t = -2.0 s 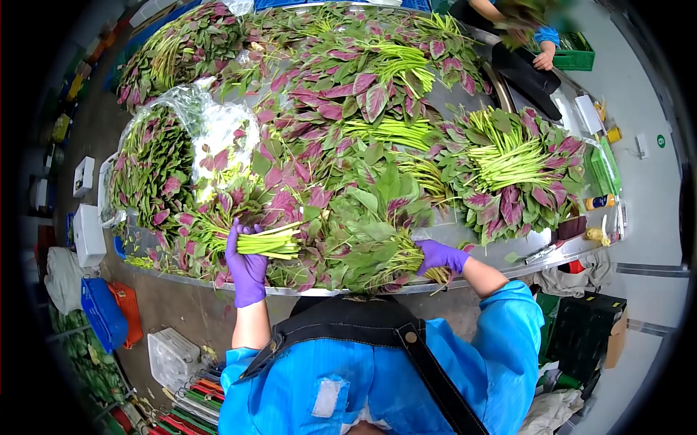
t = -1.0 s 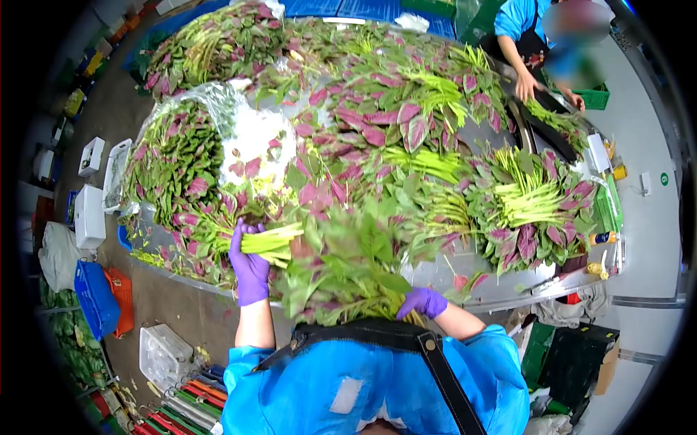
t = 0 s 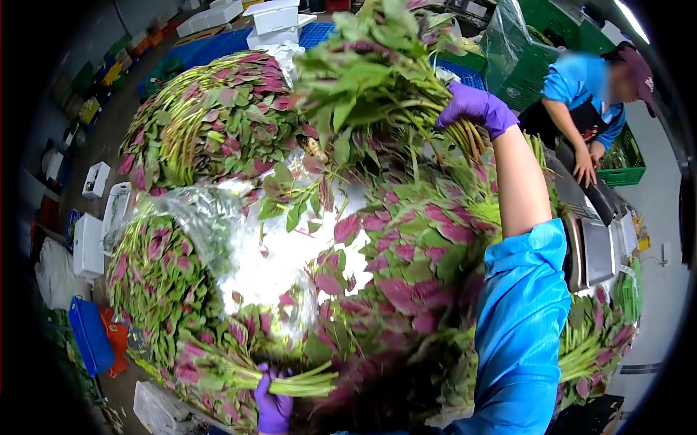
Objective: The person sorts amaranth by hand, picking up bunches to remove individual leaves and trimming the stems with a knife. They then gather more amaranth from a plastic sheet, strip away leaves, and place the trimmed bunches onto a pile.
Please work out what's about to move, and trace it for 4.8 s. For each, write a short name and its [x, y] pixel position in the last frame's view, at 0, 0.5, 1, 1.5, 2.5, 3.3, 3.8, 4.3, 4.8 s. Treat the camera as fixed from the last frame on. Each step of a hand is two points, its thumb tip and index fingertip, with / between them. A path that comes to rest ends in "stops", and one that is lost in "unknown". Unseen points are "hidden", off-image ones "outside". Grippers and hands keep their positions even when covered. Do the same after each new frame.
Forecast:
trimmed amaranth bunch: [248, 373] [267, 353] [265, 393] outside [239, 411] [251, 351] [293, 427] outside [527, 378]
large leafy amaranth bunch: [387, 82] [396, 132] [404, 139] [404, 139] [404, 139] hidden hidden hidden hidden
small leafy amaranth bunch: [468, 383] [468, 383] [468, 383] [468, 383] [468, 375] [384, 136] [396, 142] stops
pile of loose amaranth leaves: [344, 385] [344, 385] [344, 385] [344, 385] [344, 385] [344, 385] [344, 385] [344, 385] [330, 395]
left hand: [263, 375]/[263, 366] [284, 354]/[286, 350] [276, 390]/[281, 394] outside [250, 406]/[250, 402] [273, 354]/[274, 344] [361, 433]/[354, 419] outside [447, 415]/[456, 398]
right hand: [442, 127]/[425, 102] [438, 147]/[434, 115] [526, 400]/[523, 371] [488, 389]/[503, 366] [518, 368]/[541, 338] [435, 118]/[415, 96] outside/[354, 426] outside [512, 421]/[530, 407]

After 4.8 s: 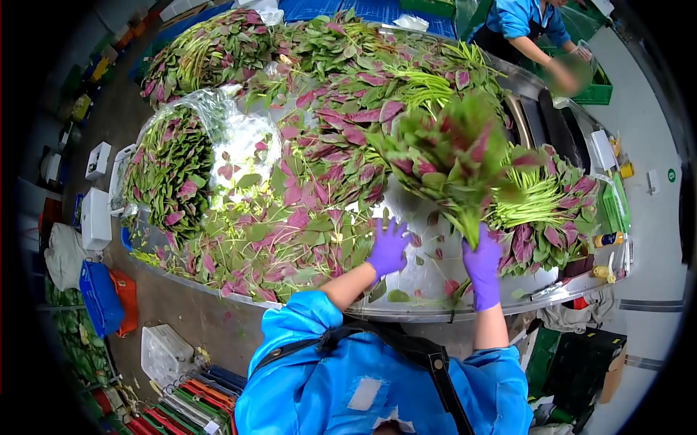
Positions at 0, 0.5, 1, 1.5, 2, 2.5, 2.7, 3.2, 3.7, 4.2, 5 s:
trimmed amaranth bunch: [455, 174] [328, 255] [442, 296] [528, 274] [397, 236] [431, 202] [417, 246] [356, 263] [383, 85] [398, 109] [407, 101]
pile of loose amaranth leaves: [294, 239] [227, 233] [272, 224] [281, 227] [249, 231] [251, 217] [265, 198] [265, 198] [260, 205] [243, 219] [216, 231]
left hand: [404, 258]/[408, 235] [289, 253]/[285, 232] [385, 230]/[387, 220] [418, 246]/[412, 219] [321, 240]/[321, 220] [337, 214]/[339, 187] [376, 200]/[392, 185] [365, 195]/[384, 179] [282, 263]/[279, 248] [292, 261]/[289, 249] [195, 251]/[191, 239]
right hand: [463, 240]/[475, 217] [395, 311]/[392, 284] [439, 335]/[442, 320] [501, 334]/[512, 322] [408, 292]/[413, 278] [448, 274]/[457, 260] [415, 295]/[419, 278] [437, 287]/[425, 260] [452, 80]/[439, 59] [431, 82]/[422, 58] [244, 240]/[248, 219]

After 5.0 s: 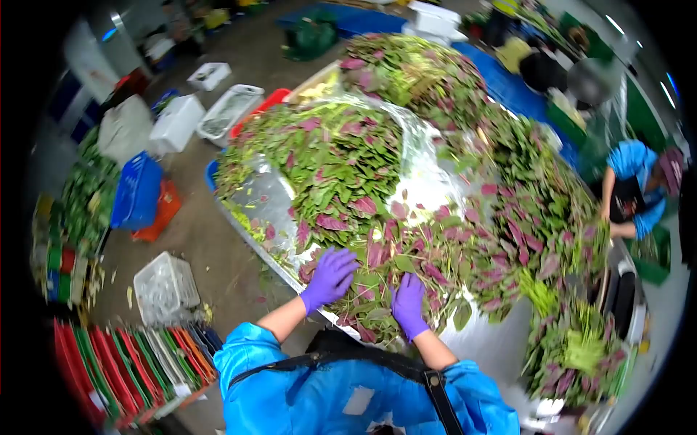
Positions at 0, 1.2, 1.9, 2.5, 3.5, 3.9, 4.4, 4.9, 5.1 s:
pile of loose amaranth leaves: [387, 272] [400, 275] [380, 265] [366, 251] [309, 231] [288, 231] [262, 158] [255, 149] [255, 149]
wooden-handled knife: hidden [503, 342] [485, 326] [477, 349] stops
left hand: [351, 277]/[357, 265] [455, 314]/[439, 298] [380, 342]/[390, 333] [316, 298]/[332, 298] [269, 258]/[276, 253] [301, 271]/[314, 265] [248, 168]/[251, 164] [288, 202]/[294, 193] [287, 199]/[296, 191]
right hand: [393, 287]/[409, 271] [501, 359]/[498, 352] [485, 341]/[481, 335] [473, 364]/[486, 355] [296, 278]/[302, 257] [367, 275]/[366, 270] [362, 285]/[368, 277] [367, 250]/[375, 236] [352, 212]/[357, 194]

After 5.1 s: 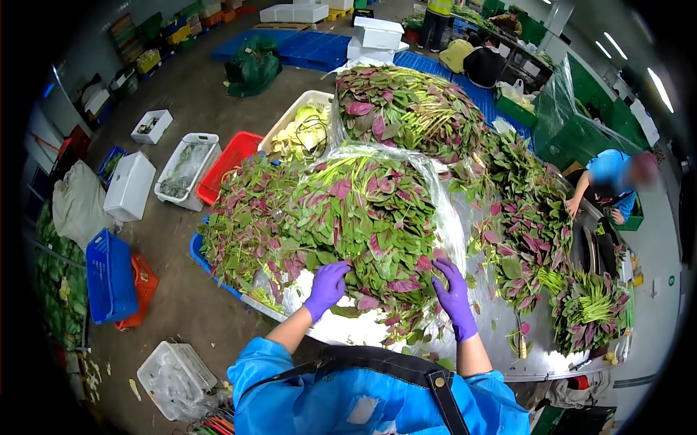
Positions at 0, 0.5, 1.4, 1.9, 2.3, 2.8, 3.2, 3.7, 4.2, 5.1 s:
wooden-handled knife: [521, 339] [521, 339] [521, 339] [521, 339] [521, 339] [521, 339] [521, 339] [521, 339] [521, 339] [491, 314]
long-stemmed amaranth bunch: hidden [345, 191] [336, 192] [324, 195] [308, 203] [289, 249] [276, 260] [437, 305] [459, 324] [449, 307]
left hand: [341, 279]/[348, 268] [361, 180]/[342, 166] [347, 184]/[323, 158] [328, 180]/[322, 160] [317, 190]/[319, 177] [275, 254]/[281, 242] [293, 262]/[312, 247] [453, 304]/[458, 289] [472, 343]/[478, 304] [479, 303]/[474, 290]
right hand: [435, 280]/[436, 263] [409, 265]/[408, 251] [430, 262]/[426, 254] [445, 263]/[441, 257] [365, 223]/[358, 206] [336, 197]/[334, 198] [400, 190]/[397, 179] [447, 333]/[447, 323] [479, 358]/[472, 349] [494, 316]/[494, 312]

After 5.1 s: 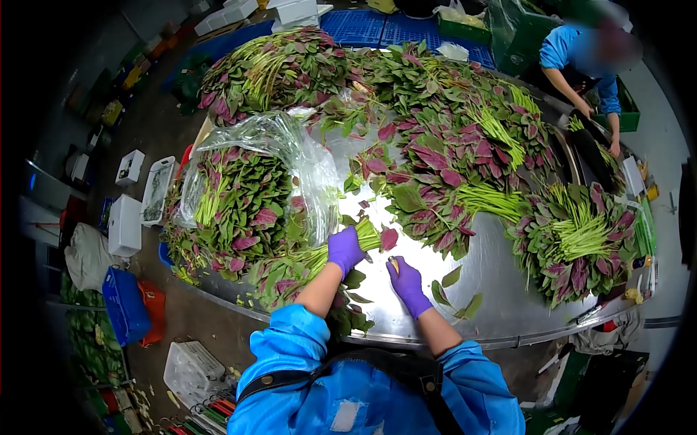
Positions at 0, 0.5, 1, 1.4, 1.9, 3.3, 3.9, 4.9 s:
wooden-handled knife: [393, 262] [382, 246] [453, 277] [458, 287] stops
long-stemmed amaranth bunch: [325, 259] [322, 257] [326, 266] [330, 263] [339, 274] [346, 265] [347, 264] [350, 271]
left hand: [364, 250]/[353, 235] [367, 250]/[352, 236] [369, 266]/[361, 252] [374, 276]/[362, 234] [359, 260]/[358, 255] [331, 294]/[356, 299] [341, 305]/[351, 298] [349, 319]/[356, 302]
right hand: [388, 264]/[393, 259] [378, 251]/[385, 248] [455, 290]/[461, 282] [365, 281]/[363, 268] [362, 264]/[351, 261] [374, 300]/[344, 295] [356, 300]/[346, 304] [356, 310]/[353, 299]

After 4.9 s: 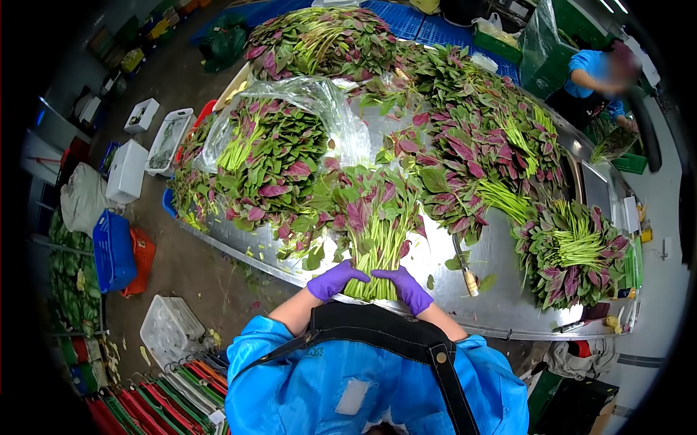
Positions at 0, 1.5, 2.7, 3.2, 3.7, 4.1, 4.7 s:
long-stemmed amaranth bunch: [376, 234] [506, 204] [360, 289] [388, 295] [371, 263] [356, 265] [348, 262]
slim amaranth bunch: hidden [352, 138] [354, 166] stops
left hand: [368, 280]/[376, 266] [346, 184]/[342, 169] [374, 245]/[378, 259] [342, 314]/[361, 299] [351, 305]/[378, 277] [353, 303]/[369, 275] [357, 292]/[373, 264]
right hand: [376, 272]/[373, 263] [487, 268]/[491, 245] [421, 317]/[402, 305] [436, 315]/[421, 309] [427, 228]/[441, 195] [359, 283]/[364, 270] [360, 277]/[361, 266]

